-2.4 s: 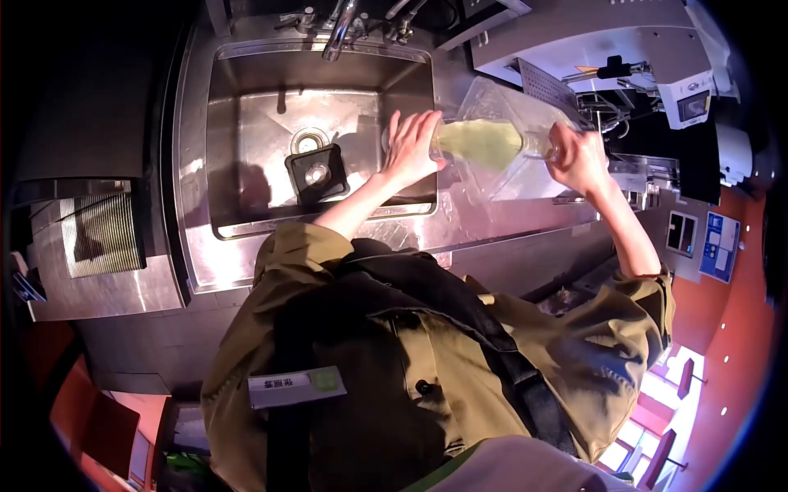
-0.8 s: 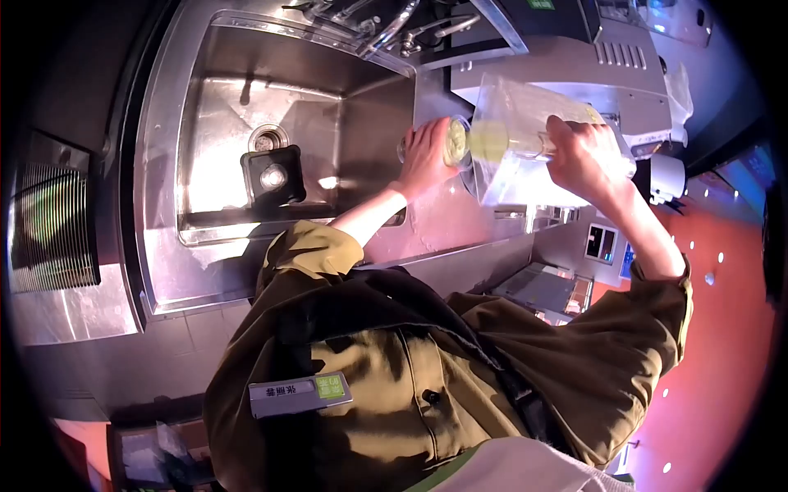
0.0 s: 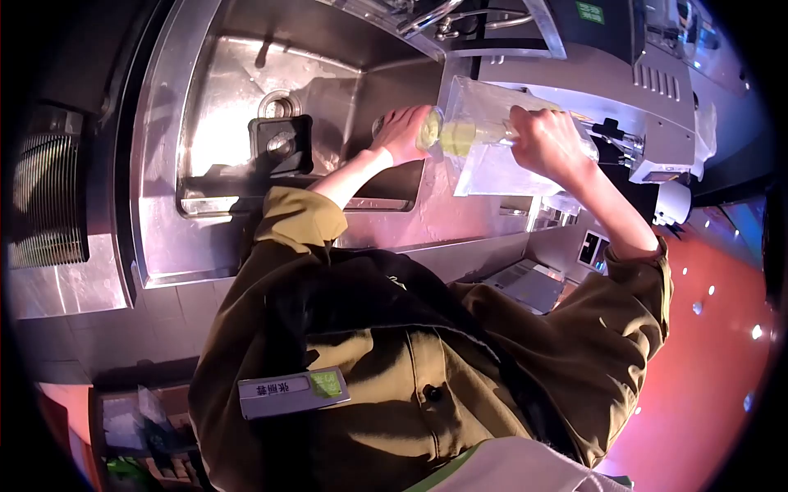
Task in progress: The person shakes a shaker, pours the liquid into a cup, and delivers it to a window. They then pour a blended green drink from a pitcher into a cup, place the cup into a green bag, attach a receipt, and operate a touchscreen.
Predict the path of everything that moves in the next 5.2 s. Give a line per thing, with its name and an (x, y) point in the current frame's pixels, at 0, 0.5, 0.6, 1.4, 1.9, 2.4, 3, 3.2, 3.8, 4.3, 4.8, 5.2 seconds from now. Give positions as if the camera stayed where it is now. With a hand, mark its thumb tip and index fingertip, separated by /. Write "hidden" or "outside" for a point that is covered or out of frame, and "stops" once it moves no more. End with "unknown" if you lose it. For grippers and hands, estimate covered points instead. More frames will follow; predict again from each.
clear blender pitcher: (515, 138) (462, 123) (460, 121) (450, 110) (455, 115) (449, 117) (453, 121) (453, 121) (451, 123) stops
clear plastic drink cup: (415, 130) (385, 129) (382, 128) (371, 120) (374, 121) (371, 120) (370, 120) (371, 121) stops
left hand: (426, 152)/(427, 106) (398, 150)/(396, 106) (395, 148)/(393, 106) (384, 138)/(380, 98) (387, 139)/(383, 100) (384, 138)/(378, 97) stops
right hand: (527, 137)/(526, 130) (466, 110)/(465, 107) (464, 112)/(464, 107) (457, 136)/(456, 138) (466, 158)/(462, 155) (459, 155)/(455, 152) (461, 159)/(458, 154) (459, 163)/(455, 155) (457, 162)/(453, 161) (454, 165)/(452, 167) (461, 167)/(458, 160) (460, 171)/(454, 155)

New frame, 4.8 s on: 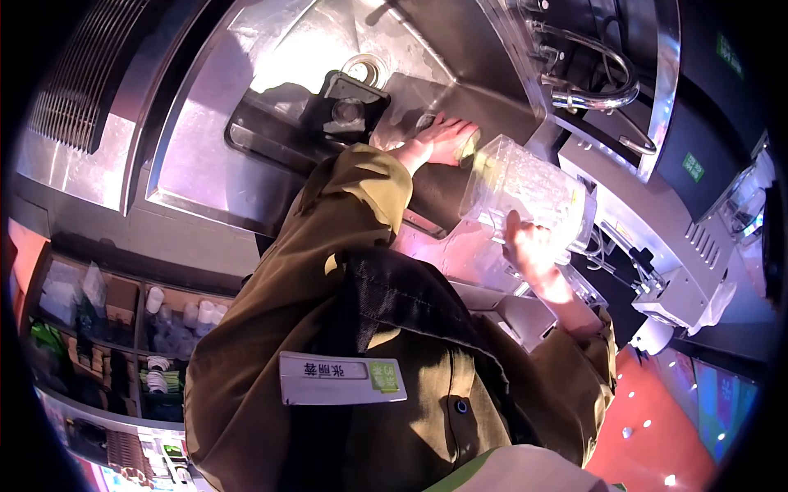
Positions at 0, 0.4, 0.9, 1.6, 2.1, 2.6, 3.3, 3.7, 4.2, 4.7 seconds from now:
left hand: (456, 160)/(475, 126) (454, 166)/(473, 130) (452, 168)/(471, 131) (453, 171)/(470, 131) (451, 173)/(469, 134) stops
right hand: (515, 233)/(517, 226) (512, 236)/(516, 220) (522, 224)/(525, 207) (527, 221)/(526, 208) (526, 227)/(528, 214) (521, 228)/(522, 212) (514, 230)/(513, 220) (514, 228)/(514, 220) (514, 231)/(512, 226) (512, 232)/(508, 215)

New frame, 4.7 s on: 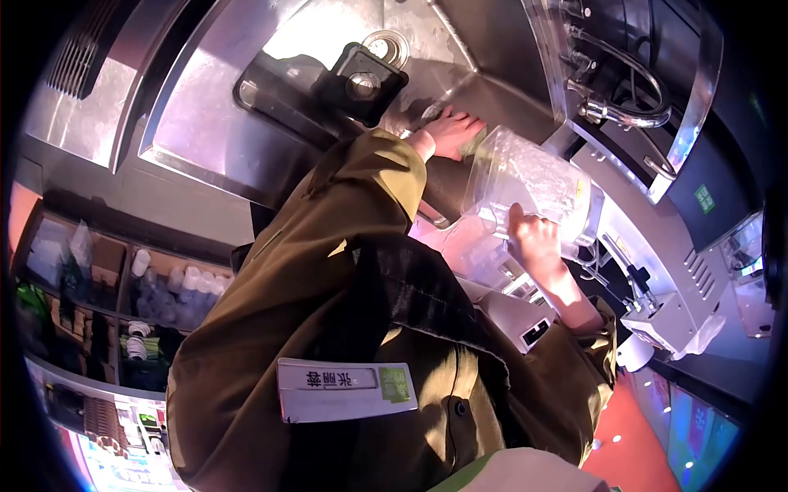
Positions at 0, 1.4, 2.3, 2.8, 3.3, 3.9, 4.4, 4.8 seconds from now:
clear blender pitcher: (531, 188) (536, 179) (536, 179) (542, 214) (563, 282) (591, 326) (602, 305) (612, 308)
clear plastic drink cup: (461, 135) (457, 132) (458, 127) (489, 139) (494, 180) (491, 179) (526, 196) (528, 190)
left hand: (458, 158)/(482, 122) (456, 153)/(480, 120) (459, 148)/(480, 114) (478, 162)/(504, 123) (493, 209)/(518, 173) (490, 198)/(519, 157) (518, 225)/(547, 186) (524, 215)/(554, 177)
right hand: (519, 233)/(518, 214) (520, 228)/(524, 201) (527, 223)/(530, 210) (549, 272)/(563, 273) (554, 321)/(564, 316) (575, 331)/(582, 317) (595, 336)/(607, 325) (604, 350)/(610, 345)

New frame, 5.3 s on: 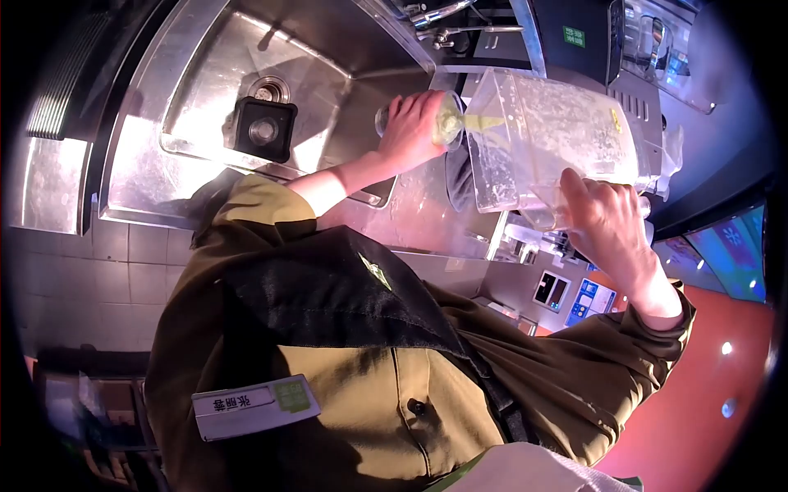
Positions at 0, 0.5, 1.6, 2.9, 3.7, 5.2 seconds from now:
clear blender pitcher: (552, 143) (541, 133) (529, 136) (433, 128) (331, 63) hidden
clear plastic drink cup: (431, 118) (433, 120) (426, 119) (304, 101) (187, 297) outside
left hand: (441, 143)/(442, 94) (448, 140)/(444, 88) (435, 147)/(429, 92) (329, 130)/(247, 77) (237, 267)/(156, 346) outside
right hand: (578, 204)/(576, 189) (604, 184)/(605, 157) (582, 203)/(586, 188) (493, 121)/(468, 133) (381, 53)/(387, 35) outside

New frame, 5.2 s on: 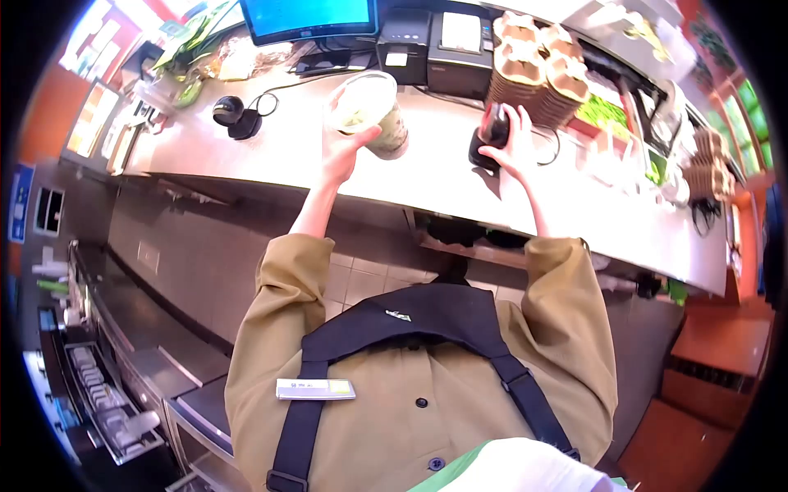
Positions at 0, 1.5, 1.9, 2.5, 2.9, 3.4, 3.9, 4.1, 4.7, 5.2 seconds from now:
clear plastic drink cup: (369, 113) (417, 100) stops
black barcode scanner: (491, 137) (461, 171) (445, 159) (548, 184) (570, 155) (575, 176) stops
white paper receipt: (461, 32) (461, 32) (461, 32) (451, 8) (597, 83) (577, 112) (555, 142) stops
round translucent sealing paper: hidden hidden hidden hidden hidden hidden hidden hidden (601, 107) (444, 89)
left hand: (380, 131)/(349, 89) (437, 118)/(395, 100) (372, 50)/(366, 41) (442, 12)/(439, 15) (583, 101)/(581, 96) (569, 136)/(573, 122) (565, 111)/(574, 105) (600, 117)/(610, 112) (588, 90)/(586, 86) (416, 89)/(414, 97)
right hand: (484, 149)/(509, 106) (472, 137)/(476, 132) (455, 122)/(465, 125) (553, 161)/(577, 159) (565, 141)/(608, 131) (618, 169)/(639, 152) (660, 132)/(662, 132) (666, 136)/(667, 131) outside/(626, 9) outside

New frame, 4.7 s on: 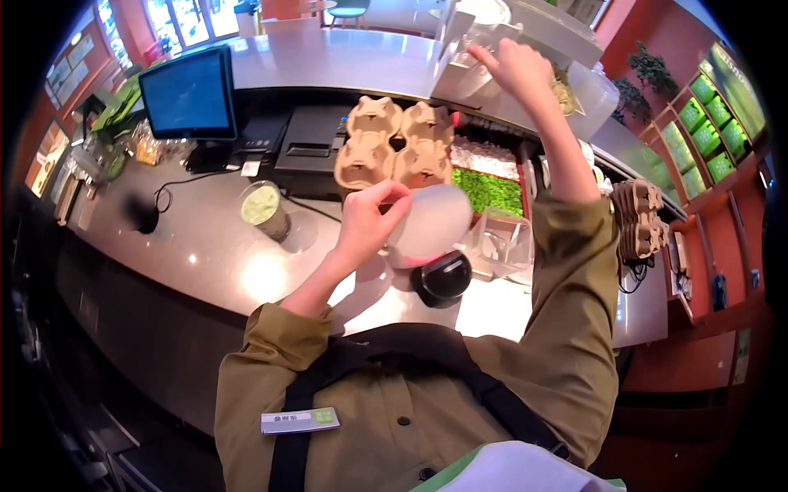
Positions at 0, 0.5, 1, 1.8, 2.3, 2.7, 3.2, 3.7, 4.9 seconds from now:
round translucent sealing paper: (427, 224) (268, 215) (252, 200) (249, 209) hidden hidden hidden hidden hidden
clear plastic cup lid: hidden hidden (226, 195) (244, 205) (247, 208) hidden hidden hidden hidden
green bag with black handles: hidden hidden hidden hidden hidden hidden hidden (349, 394) (273, 424)
left hand: (408, 205)/(407, 200) (243, 218)/(245, 224) (237, 207)/(243, 213) (239, 211)/(247, 212) (236, 200)/(243, 189) (185, 310)/(180, 305) (223, 437)/(223, 433) (298, 399)/(296, 388) (278, 424)/(283, 409)
right hand: (469, 55)/(499, 63) (478, 25)/(521, 26) (239, 202)/(230, 163) (249, 223)/(238, 187) (249, 222)/(238, 188) (255, 340)/(244, 335) (391, 325)/(399, 311) (354, 388)/(353, 388) (293, 421)/(293, 417)

